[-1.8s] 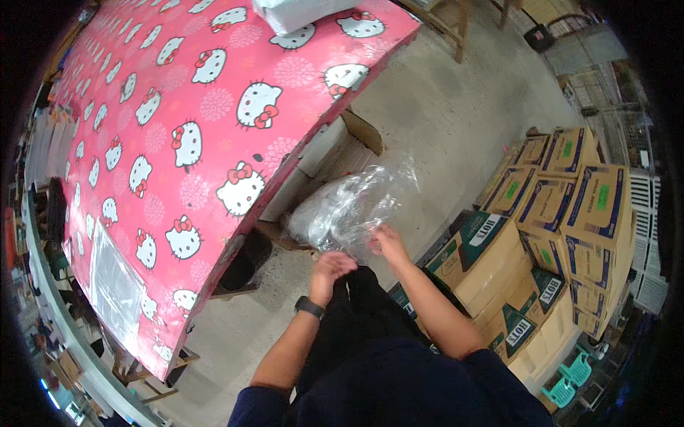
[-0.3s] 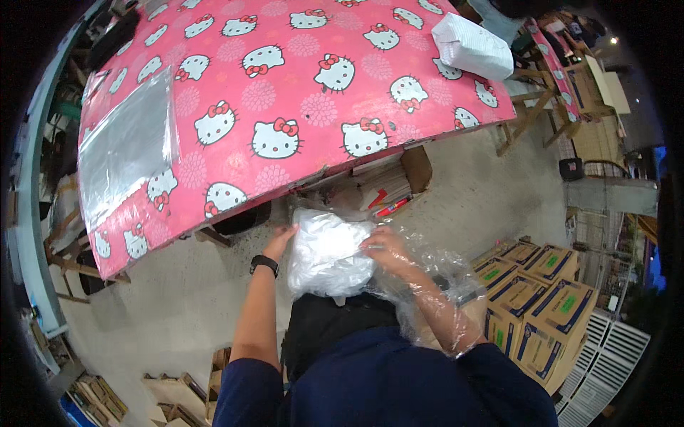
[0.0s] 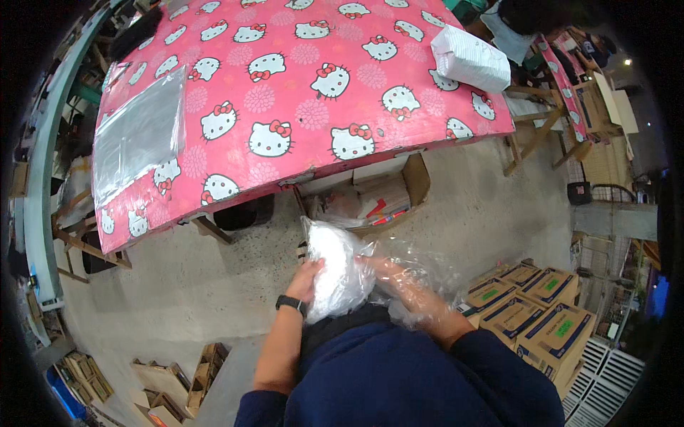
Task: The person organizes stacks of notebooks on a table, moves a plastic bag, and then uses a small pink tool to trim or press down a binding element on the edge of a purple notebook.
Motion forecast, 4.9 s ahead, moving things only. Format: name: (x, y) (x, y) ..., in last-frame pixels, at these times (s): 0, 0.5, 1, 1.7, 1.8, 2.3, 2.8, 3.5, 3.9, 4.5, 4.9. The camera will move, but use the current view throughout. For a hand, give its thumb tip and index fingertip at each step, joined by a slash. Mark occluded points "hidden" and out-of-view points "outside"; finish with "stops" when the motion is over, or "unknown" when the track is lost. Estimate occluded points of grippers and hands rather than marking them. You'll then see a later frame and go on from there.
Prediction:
clear plastic bag: (404, 280) (306, 282) (297, 277) (255, 320) (254, 316) (231, 355) (208, 392) (124, 345) (77, 285) (57, 217) (59, 150)
white plastic-wrapped bundle: (337, 269) (333, 264) (346, 244) (364, 188) (364, 188) (364, 188) (364, 188) (364, 188) hidden hidden hidden
left hand: (321, 258)/(327, 257) (237, 310)/(245, 304) (235, 304)/(243, 301) (184, 365)/(183, 358) (183, 361)/(182, 354) (151, 378)/(146, 368) (231, 336)/(228, 325) (123, 341)/(117, 333) (71, 296)/(71, 288) (50, 229)/(54, 220) (56, 177)/(60, 169)
right hand: (352, 258)/(358, 243) (358, 246)/(353, 235) (379, 240)/(375, 218) (389, 206)/(401, 191) (381, 209)/(389, 193) (318, 276)/(310, 265) (206, 325)/(212, 326) (109, 317)/(111, 324) (85, 266)/(85, 259) (63, 196)/(63, 193) (62, 135)/(59, 140)

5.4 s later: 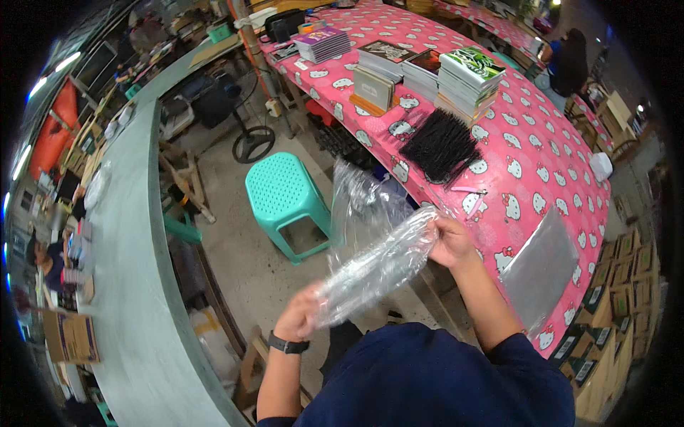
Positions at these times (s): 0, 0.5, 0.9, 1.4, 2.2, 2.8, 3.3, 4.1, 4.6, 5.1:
clear plastic bag: (372, 251) (314, 196) (336, 166) (382, 115) (385, 41) (383, 27) (382, 36) (369, 35) stops
left hand: (324, 292)/(333, 283) (278, 238)/(278, 220) (313, 152)/(321, 144) (353, 83)/(364, 68) (349, 42)/(363, 24) (366, 35)/(357, 21) (377, 45)/(380, 40) (362, 51)/(360, 48) (326, 78)/(329, 74) (325, 82)/(325, 82)
right hand: (437, 218)/(428, 224) (368, 191)/(366, 181) (368, 156)/(369, 150) (383, 142)/(385, 135) (394, 59)/(403, 50) (350, 126)/(349, 127) (343, 205)/(347, 210) (315, 211)/(322, 216) (332, 184)/(340, 188) (399, 121)/(404, 123)

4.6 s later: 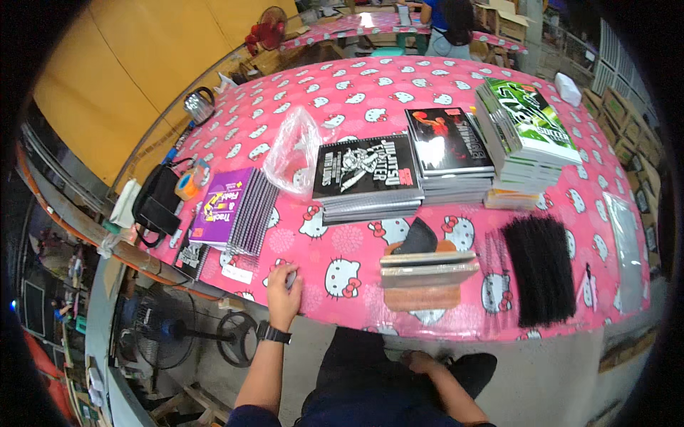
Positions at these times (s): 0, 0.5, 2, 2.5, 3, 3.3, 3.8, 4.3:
pink-handled cutting pliers: (587, 284) (587, 284) hidden (338, 284) (273, 237) (270, 258) (281, 206) (273, 220)
stack of purple spiral notebooks: (231, 209) (231, 209) (231, 209) (231, 209) (237, 211) (230, 231) (224, 252) (224, 257)
left hand: (299, 278)/(297, 269) (302, 284)/(301, 283) (318, 264)/(313, 252) (211, 260)/(211, 251) (230, 248)/(224, 237) (229, 269)/(223, 255) (209, 295)/(208, 284) (206, 283)/(218, 266)
right hand: (399, 364)/(404, 354) (490, 291)/(497, 286) (612, 300)/(610, 295) (338, 284)/(324, 283) (273, 227)/(273, 231) (268, 248)/(265, 253) (277, 193)/(279, 198) (265, 215)/(269, 224)

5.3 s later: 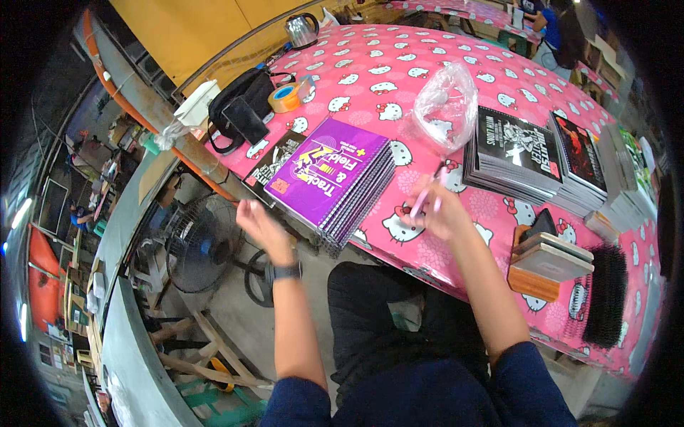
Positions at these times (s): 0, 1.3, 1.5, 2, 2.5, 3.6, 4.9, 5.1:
pink-handled cutting pliers: (430, 192) (350, 233) (355, 233) (353, 235) (359, 238) stops
left hand: (249, 204)/(248, 199) (323, 237)/(316, 236) (323, 237)/(316, 236) (324, 241)/(316, 237) (323, 241)/(318, 237) (305, 235)/(318, 235) (298, 234)/(317, 237) (298, 233)/(318, 238)
right hand: (428, 179)/(420, 189) (368, 241)/(376, 225) (370, 246)/(375, 230) (370, 246)/(374, 223) (373, 254)/(376, 232) (376, 252)/(379, 226) (378, 252)/(384, 232) (377, 253)/(379, 234)

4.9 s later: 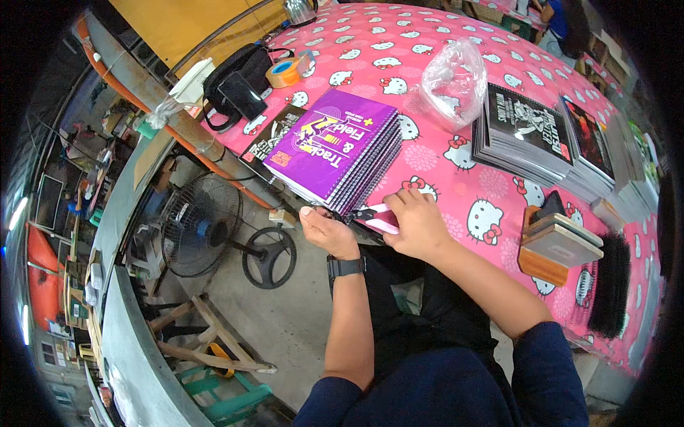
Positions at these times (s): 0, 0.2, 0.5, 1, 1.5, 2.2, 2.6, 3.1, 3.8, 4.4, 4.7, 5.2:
clear plastic bag: (453, 84) (453, 84) (453, 84) (453, 84) (446, 78) (443, 87) (428, 82) (445, 88) stops
pink-handled cutting pliers: (372, 217) (369, 218) (372, 219) (429, 197) (422, 197) (411, 199) (409, 200) (415, 210) (372, 219) stops
left hand: (301, 209)/(322, 213) (301, 208)/(323, 213) (295, 209)/(317, 214) (448, 57)/(437, 69) (449, 98)/(449, 98) (445, 98)/(438, 91) (436, 109)/(436, 89) (285, 158)/(278, 146) (346, 226)/(339, 219) (346, 226)/(338, 219) (346, 226)/(338, 220) (333, 230)/(330, 225)
right hand: (386, 229)/(393, 208) (385, 230)/(387, 210) (385, 233)/(390, 221) (430, 210)/(434, 195) (427, 210)/(433, 197) (421, 214)/(427, 201) (421, 212)/(426, 196) (421, 227)/(425, 209) (389, 234)/(392, 214) (391, 232)/(395, 212) (390, 233)/(394, 218) (392, 232)/(393, 208)

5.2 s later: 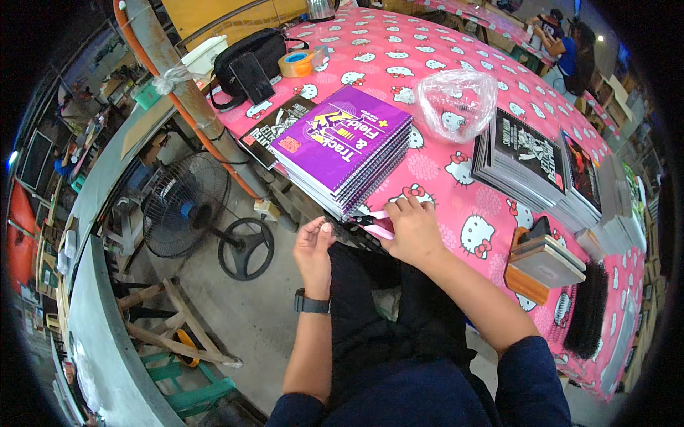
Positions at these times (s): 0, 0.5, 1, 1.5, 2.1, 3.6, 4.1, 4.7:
pink-handled cutting pliers: (371, 222) (367, 224) (369, 224) (367, 225) (413, 221) (375, 203) (343, 223) (338, 218)
left hand: (329, 225)/(327, 220) (342, 227)/(335, 220) (338, 227)/(330, 219) (337, 227)/(329, 219) (337, 230)/(329, 220) (290, 161)/(305, 160) (299, 155)/(311, 154) (298, 157)/(312, 159)
right hand: (387, 235)/(392, 212) (380, 235)/(388, 220) (386, 236)/(389, 216) (380, 237)/(387, 220) (415, 244)/(421, 215) (380, 216)/(382, 185) (343, 228)/(342, 207) (339, 233)/(343, 205)

